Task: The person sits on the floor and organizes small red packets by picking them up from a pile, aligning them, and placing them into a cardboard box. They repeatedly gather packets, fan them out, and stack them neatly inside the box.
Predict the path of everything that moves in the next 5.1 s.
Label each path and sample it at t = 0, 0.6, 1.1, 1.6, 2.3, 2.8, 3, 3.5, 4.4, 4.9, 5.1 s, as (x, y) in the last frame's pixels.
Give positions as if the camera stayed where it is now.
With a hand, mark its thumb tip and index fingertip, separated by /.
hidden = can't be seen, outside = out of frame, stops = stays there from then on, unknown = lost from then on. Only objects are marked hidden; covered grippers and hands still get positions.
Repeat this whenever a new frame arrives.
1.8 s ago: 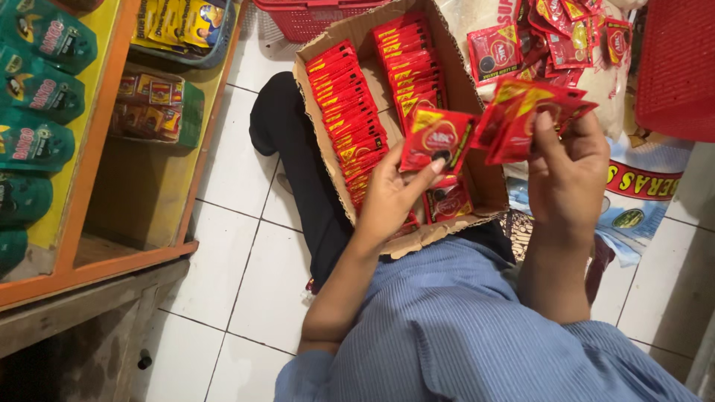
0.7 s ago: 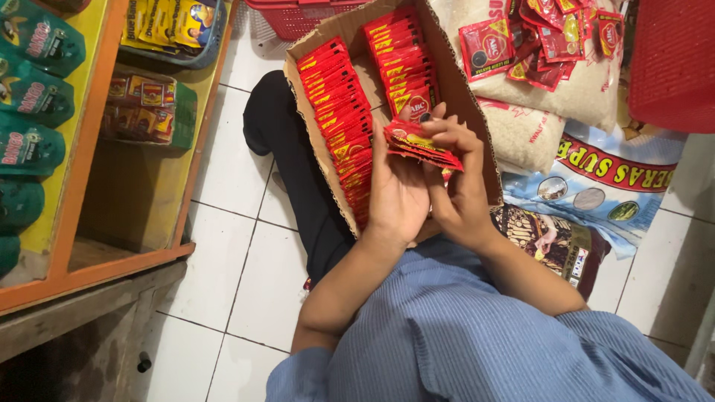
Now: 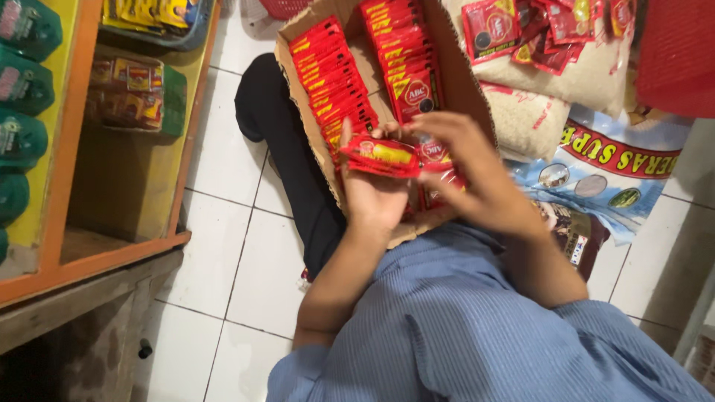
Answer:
stack of red sauce packets: (381, 156) (373, 181) (380, 182) (374, 173) (375, 181) (378, 188) (376, 186) (377, 178) (426, 137) (426, 140) (421, 132)
single red sauce packet: (442, 185) (441, 188) (443, 191) (436, 103) (446, 118) (418, 109) (427, 109) (375, 145) hidden hidden hidden
left hand: (344, 132)/(372, 145) (354, 135)/(380, 135) (366, 133)/(380, 147) (353, 127)/(375, 108) (356, 135)/(379, 126) (355, 138)/(389, 104) (358, 140)/(391, 107) (350, 124)/(372, 103) (388, 131)/(408, 117) (384, 147)/(394, 125) (354, 135)/(370, 106)
right hand: (425, 180)/(419, 131) (441, 154)/(437, 138) (431, 161)/(411, 153) (445, 131)/(440, 116) (471, 106)/(471, 78) (452, 142)/(445, 118) (465, 121)/(468, 110) (400, 181)/(398, 167) (421, 169)/(442, 123) (443, 151)/(438, 128) (431, 136)/(414, 117)

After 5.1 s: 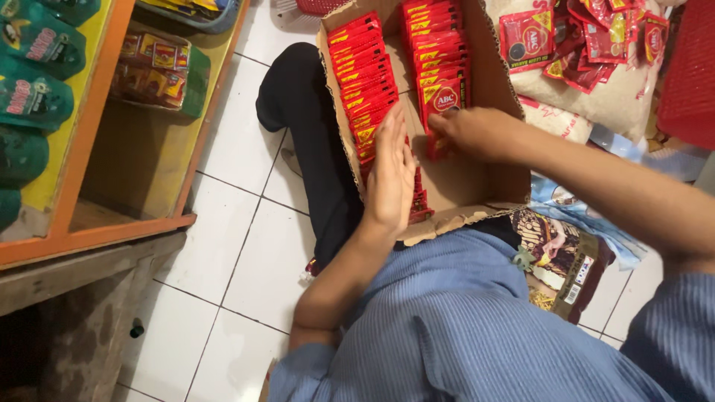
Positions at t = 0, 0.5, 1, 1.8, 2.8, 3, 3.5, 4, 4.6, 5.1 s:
stack of red sauce packets: (440, 136) (428, 92) (426, 88) (425, 95) (436, 105) (435, 104) (433, 108) (435, 111) (450, 84) (450, 84)
bunch of red sauce packets: (592, 54) (592, 54) (592, 54) (592, 54) (592, 54) (592, 54) (592, 54) (592, 54) (592, 54) (605, 47)
left hand: (381, 130)/(396, 105) (401, 78)/(419, 74) (398, 73)/(416, 69) (403, 80)/(414, 72) (405, 126)/(369, 73) (368, 143)/(319, 101) (343, 138)/(330, 87) (409, 127)/(387, 71) (534, 114)/(545, 57) (553, 102)/(565, 50)
right hand: (450, 141)/(434, 122) (449, 92)/(440, 53) (441, 103)/(426, 58) (442, 95)/(431, 48) (442, 128)/(434, 103) (445, 122)/(438, 102) (446, 118)/(444, 100) (449, 122)/(447, 111) (557, 72)/outside (592, 61)/(623, 42)

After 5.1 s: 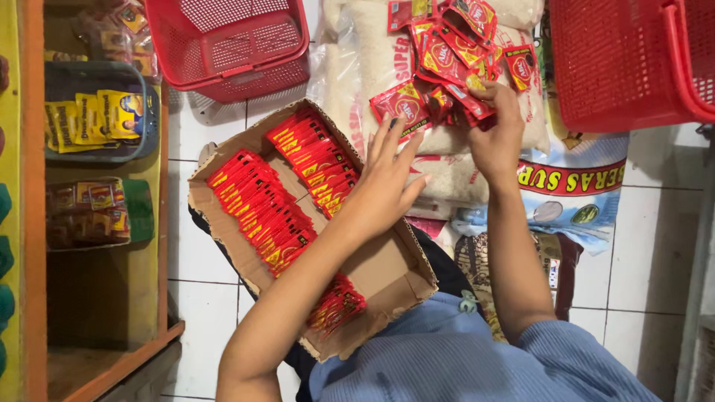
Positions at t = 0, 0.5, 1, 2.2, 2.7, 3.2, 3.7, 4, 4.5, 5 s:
bunch of red sauce packets: (467, 100) (491, 91) (376, 179) (314, 248) (299, 253) (296, 259) (302, 258) (303, 253) (319, 256) (314, 257)
left hand: (426, 179)/(419, 131) (434, 169)/(414, 111) (339, 186)/(350, 153) (301, 254)/(298, 234) (274, 252)/(283, 224) (248, 257)/(294, 225) (275, 247)/(305, 222) (291, 246)/(321, 220) (299, 251)/(315, 226) (304, 258)/(313, 243)
right hand: (461, 113)/(480, 94) (513, 105)/(519, 83) (378, 226)/(390, 188) (327, 263)/(329, 232) (362, 226)/(366, 218) (321, 287)/(287, 275) (340, 271)/(307, 254) (347, 265)/(329, 238) (330, 288)/(292, 281) (335, 284)/(330, 228)

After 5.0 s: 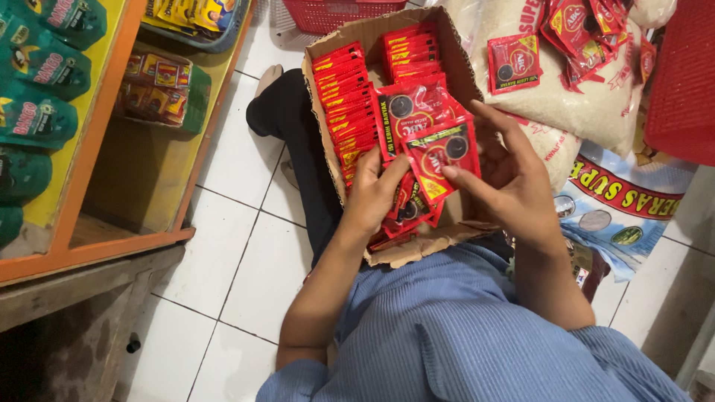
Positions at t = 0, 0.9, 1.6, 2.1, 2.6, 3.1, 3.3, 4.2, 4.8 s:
bunch of red sauce packets: (425, 151) (440, 149) (436, 153) (449, 161) (442, 144) (452, 146) (434, 154) (418, 149) (416, 149)
left hand: (408, 153)/(418, 144) (429, 170)/(433, 165) (425, 159)/(429, 148) (416, 163)/(432, 142) (416, 152)/(423, 141) (398, 137)/(416, 122) (373, 134)/(400, 121) (359, 126)/(380, 107) (389, 154)/(392, 133)
right hand: (450, 174)/(468, 115) (485, 107)/(481, 67) (473, 144)/(450, 127) (503, 137)/(493, 108) (486, 125)/(480, 99) (500, 121)/(498, 93) (494, 143)/(489, 108) (459, 185)/(464, 153) (459, 187)/(461, 150)

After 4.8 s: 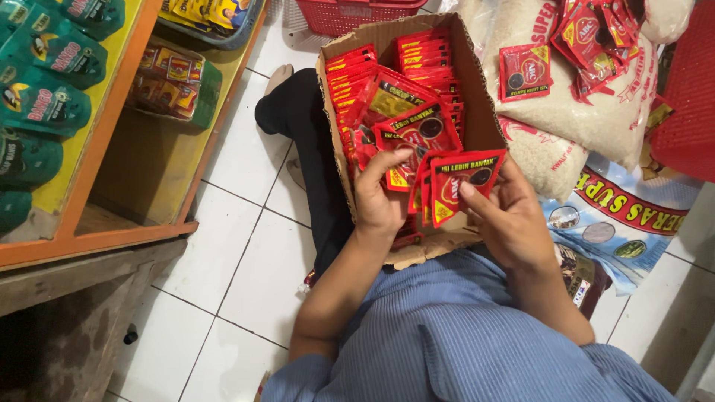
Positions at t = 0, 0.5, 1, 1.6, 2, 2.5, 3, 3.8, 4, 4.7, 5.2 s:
bunch of red sauce packets: (425, 151) (431, 155) (441, 145) (439, 149) (433, 145) (436, 142) (439, 146) (443, 168) (447, 170) (454, 159) (452, 151)
left hand: (398, 155)/(401, 134) (431, 176)/(426, 155) (418, 148)/(416, 117) (424, 147)/(427, 125) (427, 155)/(398, 116) (438, 159)/(409, 122) (385, 147)/(392, 126) (383, 125)/(453, 117) (405, 128)/(462, 108) (392, 145)/(435, 130) (407, 146)/(424, 134)
right hand: (466, 190)/(470, 153) (464, 198)/(473, 174) (468, 173)/(484, 127) (485, 207)/(474, 182) (529, 157)/(537, 144) (482, 159)/(470, 128) (504, 157)/(494, 147) (484, 167)/(479, 138) (457, 171)/(458, 134) (487, 159)/(503, 124) (490, 145)/(492, 119)

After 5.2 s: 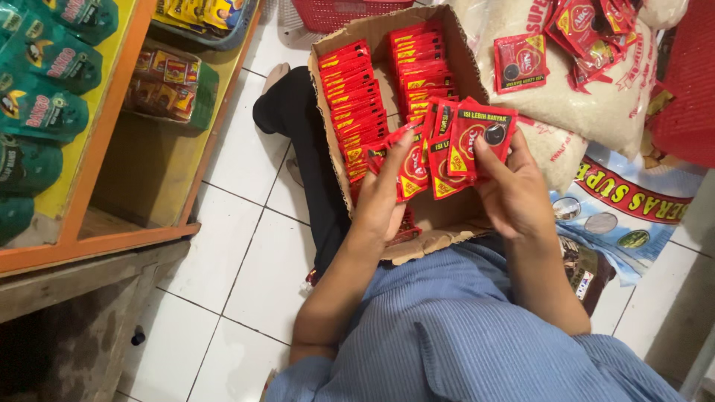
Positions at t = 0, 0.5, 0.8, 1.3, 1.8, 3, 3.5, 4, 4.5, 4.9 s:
bunch of red sauce packets: (447, 147) (452, 148) (441, 159) (441, 156) (442, 157) (452, 152) (447, 151) (437, 142) (438, 136) (430, 171)
left hand: (401, 143)/(418, 130) (417, 152)/(416, 131) (410, 151)/(407, 126) (385, 139)/(423, 128) (389, 140)/(427, 116) (407, 145)/(418, 176) (405, 142)/(418, 113) (352, 144)/(397, 114) (353, 142)/(384, 107) (377, 123)/(400, 99)
right hand: (484, 140)/(486, 114) (485, 137)/(502, 113) (475, 148)/(464, 135) (478, 143)/(462, 128) (463, 155)/(461, 130) (472, 141)/(466, 117) (462, 149)/(452, 123) (431, 166)/(485, 113) (428, 158)/(464, 112) (402, 190)/(453, 122)

